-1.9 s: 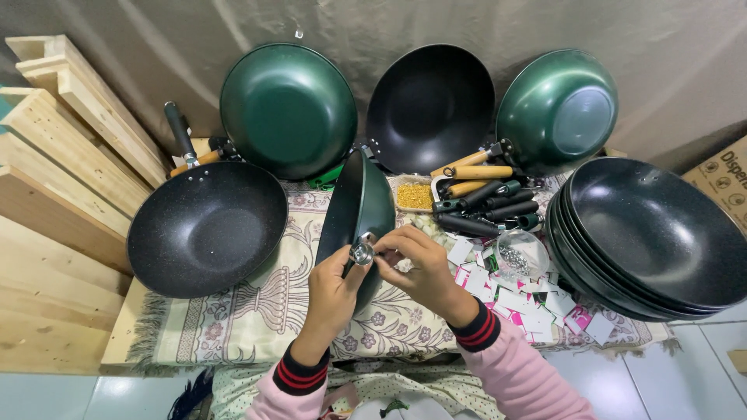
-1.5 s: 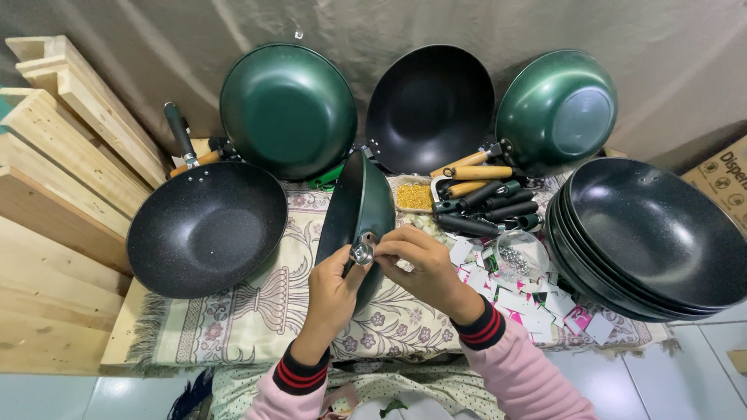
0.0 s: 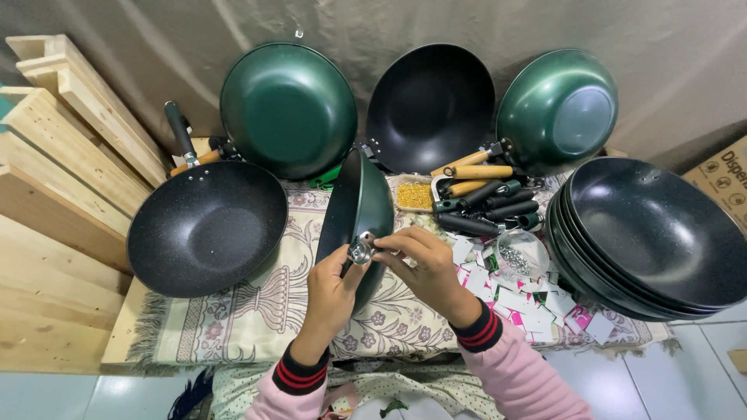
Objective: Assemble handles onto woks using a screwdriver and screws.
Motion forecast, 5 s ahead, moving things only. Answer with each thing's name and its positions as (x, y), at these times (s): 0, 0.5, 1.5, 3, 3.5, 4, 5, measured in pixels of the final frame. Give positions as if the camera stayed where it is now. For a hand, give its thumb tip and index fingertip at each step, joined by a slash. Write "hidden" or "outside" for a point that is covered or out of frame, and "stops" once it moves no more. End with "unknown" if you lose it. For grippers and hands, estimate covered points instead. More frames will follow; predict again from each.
left hand: (366, 250)/(368, 271) (363, 248)/(365, 271) (364, 248)/(365, 273) (365, 255)/(369, 279) (360, 254)/(365, 272) (359, 253)/(366, 257) (354, 255)/(361, 251)

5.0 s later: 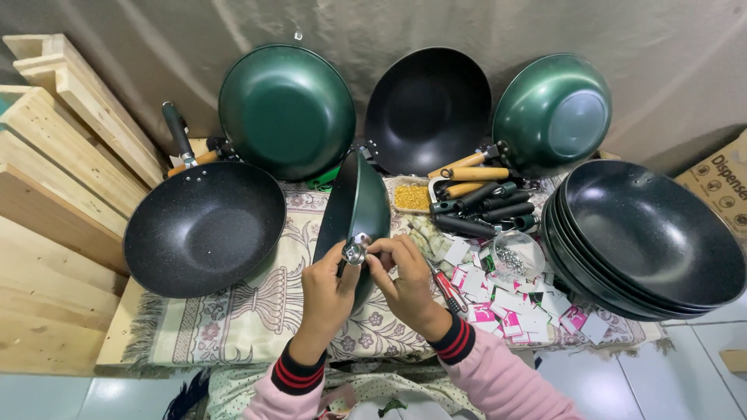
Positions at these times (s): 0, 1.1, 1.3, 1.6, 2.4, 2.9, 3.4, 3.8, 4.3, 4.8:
green wok with black interior: (354, 219) (366, 230) (367, 232) (367, 233) (371, 236) (356, 260) (354, 264) (354, 265) (357, 264) (359, 249)
black wok handle with metal bracket: (354, 253) (341, 253) (342, 255) (343, 256) (349, 261) (366, 279) (364, 281) (360, 279) (362, 277) (361, 269)
left hand: (356, 253)/(362, 249) (348, 250)/(344, 278) (350, 252)/(347, 276) (347, 252)/(347, 274) (353, 255)/(354, 274) (374, 282)/(369, 281) (369, 286)/(365, 288) (369, 284)/(365, 284) (367, 281)/(353, 293) (363, 276)/(346, 290)
right hand: (368, 254)/(370, 250) (503, 253)/(498, 247) (497, 255)/(495, 249) (499, 256)/(498, 253) (477, 218)/(480, 212) (367, 235)/(359, 233) (374, 252)/(367, 262) (366, 256)/(360, 263) (351, 258)/(353, 261) (351, 240)/(335, 235)

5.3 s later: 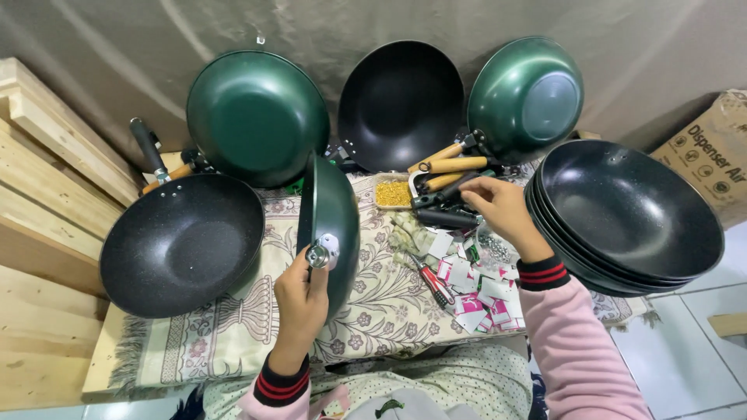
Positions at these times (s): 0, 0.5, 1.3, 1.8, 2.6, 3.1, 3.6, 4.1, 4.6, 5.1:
black wok handle with metal bracket: (316, 255) (312, 253) (311, 255) (313, 256) (316, 258) (316, 257) (327, 261) (331, 265) stops
left hand: (323, 263)/(335, 257) (315, 254)/(326, 263) (317, 255)/(325, 248) (318, 259)/(324, 246) (319, 259)/(327, 247) (318, 260)/(327, 247) (328, 262)/(332, 246) (331, 266)/(337, 249) (331, 267)/(339, 250) (335, 266)/(343, 250)
right hand: (463, 193)/(460, 190) (501, 245)/(501, 246) (498, 246)/(491, 244) (497, 244)/(486, 238) (490, 241)/(483, 240) (487, 244)/(488, 241) (424, 228)/(428, 225) (342, 246)/(341, 250) (339, 246)/(338, 252) (345, 247)/(343, 235)

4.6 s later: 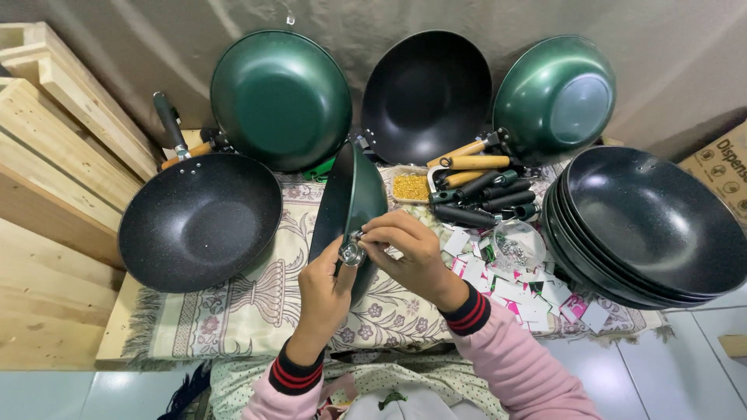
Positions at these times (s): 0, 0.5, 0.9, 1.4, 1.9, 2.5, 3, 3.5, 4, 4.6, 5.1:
green wok with black interior: (348, 215) (351, 215) (351, 214) (350, 215) (351, 215) (351, 214) (351, 215) (352, 216) (354, 220) (353, 222) (353, 244)
black wok handle with metal bracket: (350, 253) (353, 253) (352, 253) (345, 250) (350, 252) (349, 253) (350, 252) (350, 253) (356, 252) (355, 254) (381, 270)
left hand: (350, 254)/(357, 238) (354, 253)/(362, 238) (354, 252)/(361, 238) (348, 249)/(356, 232) (353, 252)/(360, 236) (351, 252)/(359, 239) (353, 253)/(356, 237) (355, 253)/(360, 239) (356, 251)/(359, 244) (360, 250)/(360, 274) (388, 269)/(386, 279)
right hand: (361, 233)/(360, 239) (366, 234)/(365, 222) (360, 234)/(366, 228) (387, 234)/(365, 229) (381, 233)/(366, 224) (368, 232)/(359, 231) (364, 235)/(361, 231) (364, 235)/(360, 231) (373, 243)/(371, 236) (370, 252)/(371, 250) (399, 214)/(410, 228)

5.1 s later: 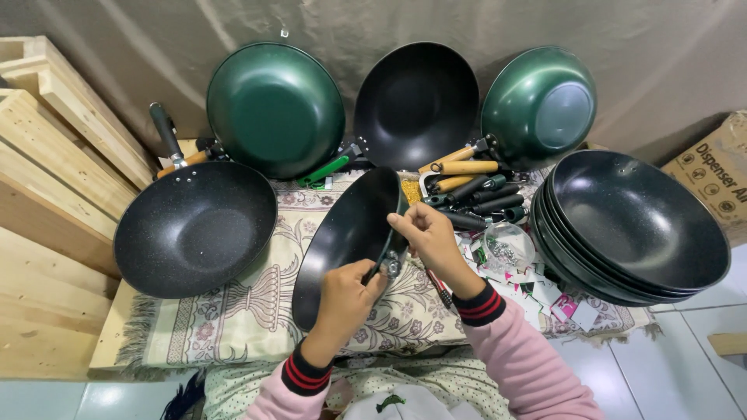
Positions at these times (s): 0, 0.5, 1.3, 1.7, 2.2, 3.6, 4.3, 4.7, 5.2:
green wok with black interior: (348, 245) (362, 258) (374, 250) stops
black wok handle with metal bracket: (376, 272) (412, 300) hidden hidden hidden hidden hidden hidden hidden
left hand: (383, 270)/(380, 280) (411, 309)/(422, 287) (475, 259)/(474, 250) (490, 247)/(488, 246) (491, 249)/(490, 253) (430, 254)/(427, 258) (427, 271)/(424, 276) stops
right hand: (392, 217)/(403, 231) (440, 237)/(443, 242) (499, 238)/(498, 233) (497, 246)/(492, 243) (497, 246)/(497, 250) (432, 256)/(432, 254) stops

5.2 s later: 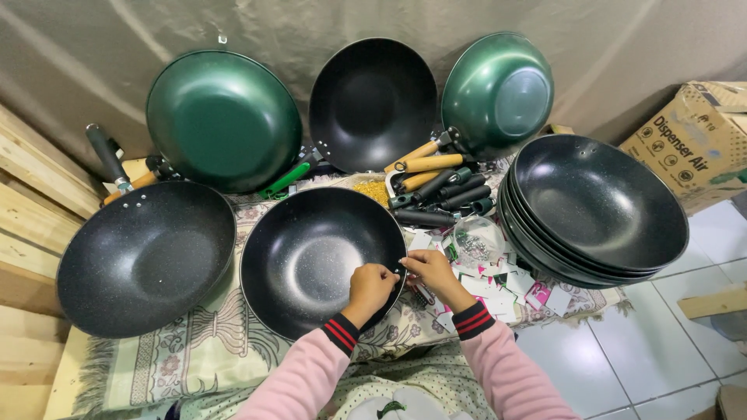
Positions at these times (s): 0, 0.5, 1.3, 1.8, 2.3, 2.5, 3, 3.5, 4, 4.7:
green wok with black interior: (323, 265) (323, 265) (323, 265) (323, 265) (323, 265) (323, 265) (323, 265) (323, 270) (319, 267) (325, 249)
black wok handle with metal bracket: hidden hidden hidden hidden hidden hidden hidden (397, 288) (391, 279) (360, 222)
small silver nut: hidden hidden hidden hidden (441, 229) (420, 238) (397, 247) (412, 247) (436, 234) (357, 240)
left hand: (393, 274)/(392, 282) (390, 285)/(394, 277) (460, 244)/(462, 244) (462, 249)/(461, 240) (434, 235)/(435, 230) (422, 239)/(421, 239) (396, 250)/(399, 253) (413, 300)/(396, 280) (398, 289)/(395, 269) (358, 275)/(357, 249)
right hand: (403, 261)/(402, 258) (405, 256)/(404, 255) (459, 240)/(457, 240) (466, 241)/(460, 245) (445, 229)/(444, 225) (423, 237)/(423, 232) (398, 252)/(394, 243) (409, 254)/(414, 246) (434, 237)/(437, 232) (357, 246)/(359, 237)

